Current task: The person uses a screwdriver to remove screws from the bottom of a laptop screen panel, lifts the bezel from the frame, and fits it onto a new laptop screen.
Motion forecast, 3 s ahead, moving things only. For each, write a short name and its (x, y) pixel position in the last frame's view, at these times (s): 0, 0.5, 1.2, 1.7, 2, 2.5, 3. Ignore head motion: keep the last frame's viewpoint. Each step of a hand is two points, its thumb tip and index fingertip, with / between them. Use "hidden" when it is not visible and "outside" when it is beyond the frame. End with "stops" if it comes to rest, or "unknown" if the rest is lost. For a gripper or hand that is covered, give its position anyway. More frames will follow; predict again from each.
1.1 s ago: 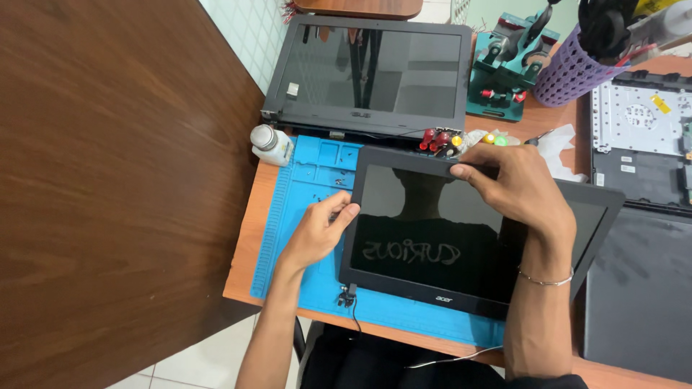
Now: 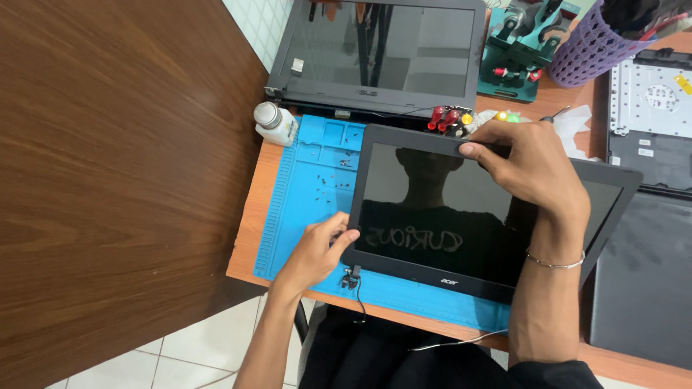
Acer laptop screen panel with black bezel: (476, 216) (475, 217) (477, 216) (480, 220) (478, 226) (473, 224) (460, 222)
left hand: (358, 231)/(346, 235) (354, 244)/(346, 240) (352, 254)/(339, 255) (359, 263)/(356, 263) (357, 270)/(358, 269) (349, 265)/(346, 265) (351, 253)/(342, 254)
right hand: (463, 150)/(472, 146) (466, 150)/(474, 143) (474, 148)/(481, 142) (472, 151)/(481, 145) (475, 159)/(481, 143) (607, 189)/(631, 171) (608, 202)/(584, 194)

